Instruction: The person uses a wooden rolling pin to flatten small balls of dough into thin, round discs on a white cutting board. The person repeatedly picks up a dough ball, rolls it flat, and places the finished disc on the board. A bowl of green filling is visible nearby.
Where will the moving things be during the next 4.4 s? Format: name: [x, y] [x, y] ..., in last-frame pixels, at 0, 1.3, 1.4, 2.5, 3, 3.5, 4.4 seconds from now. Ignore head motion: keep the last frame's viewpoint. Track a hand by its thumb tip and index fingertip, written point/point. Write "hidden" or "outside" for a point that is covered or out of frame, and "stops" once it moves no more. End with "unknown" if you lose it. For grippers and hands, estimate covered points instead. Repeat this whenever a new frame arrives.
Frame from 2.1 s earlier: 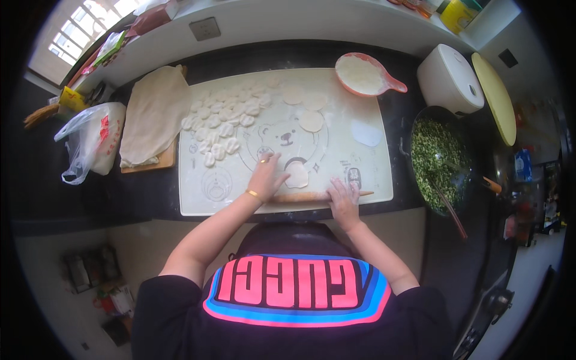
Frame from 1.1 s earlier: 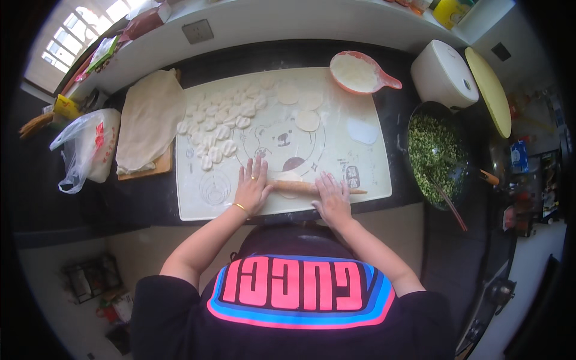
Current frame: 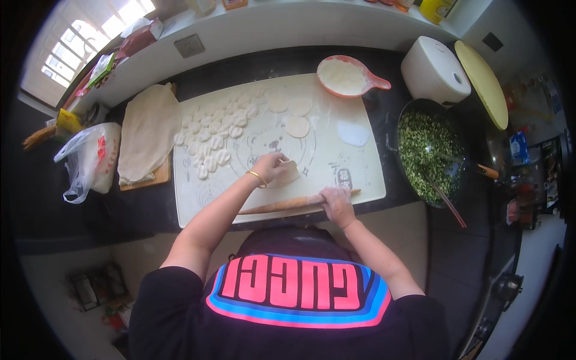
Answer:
wooden rolling pin: [299, 202] [298, 202] [297, 201] [288, 195] [297, 199] [288, 206] [285, 210]
small dough piece: [285, 173] [289, 128] stops
small dough piece: [222, 157] [279, 183] [280, 183] [282, 183] [274, 193] [257, 192] [257, 192]
left hand: [285, 169]/[286, 163] [272, 193]/[275, 170] [273, 192]/[274, 168] [263, 199]/[253, 177] [270, 190]/[265, 183] [255, 197]/[251, 172] [254, 200]/[255, 174]
right hand: [324, 205]/[322, 192] [324, 199]/[321, 189] [323, 199]/[321, 189] [314, 200]/[313, 182] [326, 203]/[324, 191] [308, 225]/[311, 199] [298, 225]/[318, 204]

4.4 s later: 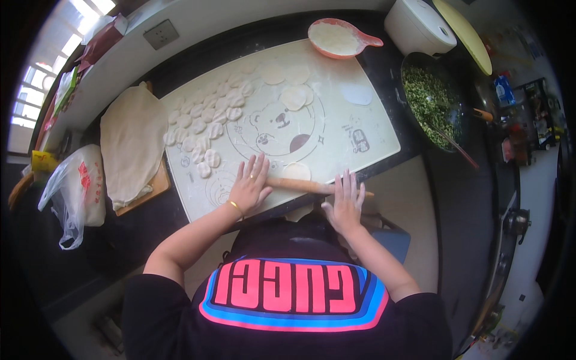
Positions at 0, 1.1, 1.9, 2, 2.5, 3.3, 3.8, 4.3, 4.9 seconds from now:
wooden rolling pin: [306, 185] [307, 177] [300, 164] [300, 166] [315, 190] [306, 162] [320, 183] [306, 164] [310, 177]
small dough piece: [296, 174] [296, 174] [296, 174] [296, 174] [294, 170] [291, 171] [291, 174] [284, 164] [289, 166]
left hand: [269, 183]/[264, 155] [279, 170]/[277, 147] [263, 152]/[253, 126] [265, 154]/[255, 127] [292, 165]/[287, 148] [278, 161]/[268, 137] [294, 167]/[289, 159] [273, 159]/[265, 150] [284, 163]/[279, 151]
right hand: [323, 198]/[339, 171] [326, 187]/[334, 175] [319, 167]/[326, 147] [319, 173]/[325, 149] [339, 185]/[335, 174] [327, 164]/[326, 146] [342, 178]/[337, 167] [327, 160]/[324, 149] [328, 175]/[325, 164]

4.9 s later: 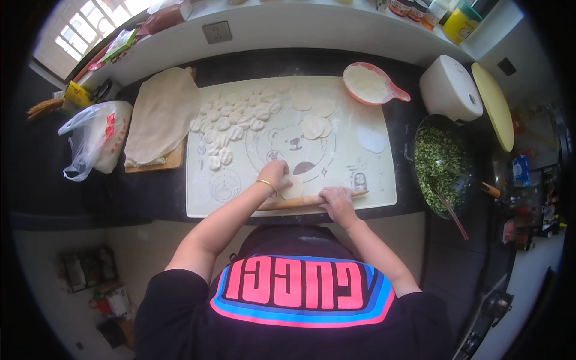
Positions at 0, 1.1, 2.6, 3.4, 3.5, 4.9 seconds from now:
wooden rolling pin: [304, 202] [316, 198] [314, 202] [295, 171] [295, 175] [299, 177]
small dough piece: [290, 186] [300, 163] [294, 133] stops
small dough piece: [226, 157] [226, 157] [276, 173] [290, 177] stops
left hand: [287, 182]/[286, 170] [296, 154]/[299, 154] [281, 185]/[288, 161] [269, 158]/[257, 137] [269, 168]/[259, 145] [271, 174]/[261, 149]
right hand: [322, 206]/[322, 195] [307, 160]/[307, 159] [338, 205]/[341, 194] [315, 174]/[323, 151] [314, 182]/[323, 158] [319, 175]/[328, 154]

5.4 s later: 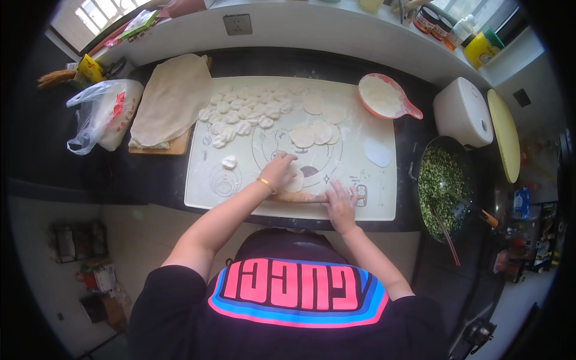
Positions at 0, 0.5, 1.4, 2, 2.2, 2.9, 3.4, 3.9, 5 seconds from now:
small dough piece: [292, 180] [294, 183] [295, 182] [292, 189] [292, 189] [292, 189] [295, 190] [289, 139] [288, 135]
left hand: [292, 175]/[290, 160] [277, 176]/[272, 152] [291, 179]/[291, 159] [279, 173]/[275, 149] [277, 177]/[277, 153] unknown
right hand: [325, 205]/[327, 194] [326, 194]/[337, 177] [325, 208]/[328, 197] [327, 197]/[339, 183] [317, 215]/[331, 194] [317, 209]/[328, 191] [330, 212]/[327, 206] [333, 216]/[335, 205] [318, 196]/[319, 183]

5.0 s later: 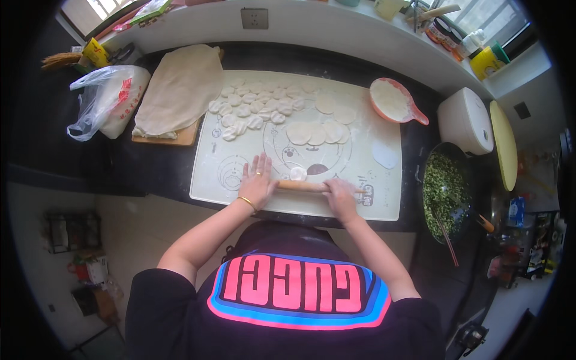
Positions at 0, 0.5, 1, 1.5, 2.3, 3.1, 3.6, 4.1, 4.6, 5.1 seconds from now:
wooden rolling pin: [308, 186] [302, 177] [301, 161] [310, 185] [315, 180] [313, 174] [316, 174] [318, 191] [321, 212] [320, 192]
small dough piece: [298, 175] [298, 175] [298, 175] [304, 172] [313, 182] [313, 182] [313, 182] [313, 182] [311, 194] [285, 140]
left hand: [276, 178]/[268, 156] [273, 163]/[266, 140] [275, 152]/[267, 128] [304, 172]/[306, 164] [286, 176]/[282, 151] [278, 162]/[271, 140] [290, 175]/[285, 151] [289, 187]/[289, 162] [300, 193]/[299, 177] [300, 171]/[305, 151]
right hand: [325, 194]/[326, 182] [316, 182]/[329, 158] [313, 166]/[329, 139] [330, 193]/[330, 183] [336, 185]/[344, 161] [331, 171]/[341, 149] [337, 168]/[347, 147] [338, 201]/[346, 185] [342, 224]/[348, 213] [333, 204]/[346, 193]

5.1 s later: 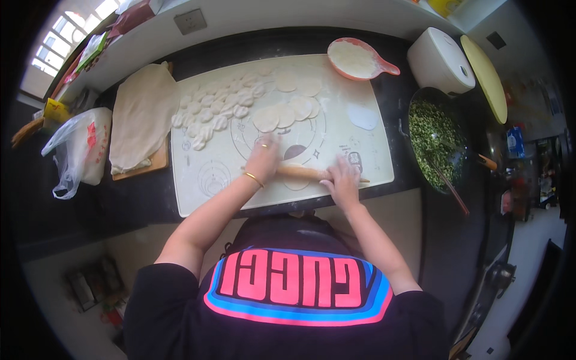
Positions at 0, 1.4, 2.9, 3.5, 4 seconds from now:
wooden rolling pin: [305, 173] [303, 177] [285, 157] [289, 164] [298, 175]
small dough piece: [198, 143] [204, 149] [276, 163] [276, 156] [295, 166]
left hand: [279, 158]/[279, 136] [218, 160]/[206, 143] [250, 158]/[232, 137] [264, 160]/[253, 149] [263, 173]/[253, 153]
right hand: [323, 182]/[333, 167] [325, 184]/[329, 173] [299, 157]/[305, 129] [314, 170]/[313, 157] [325, 176]/[324, 161]

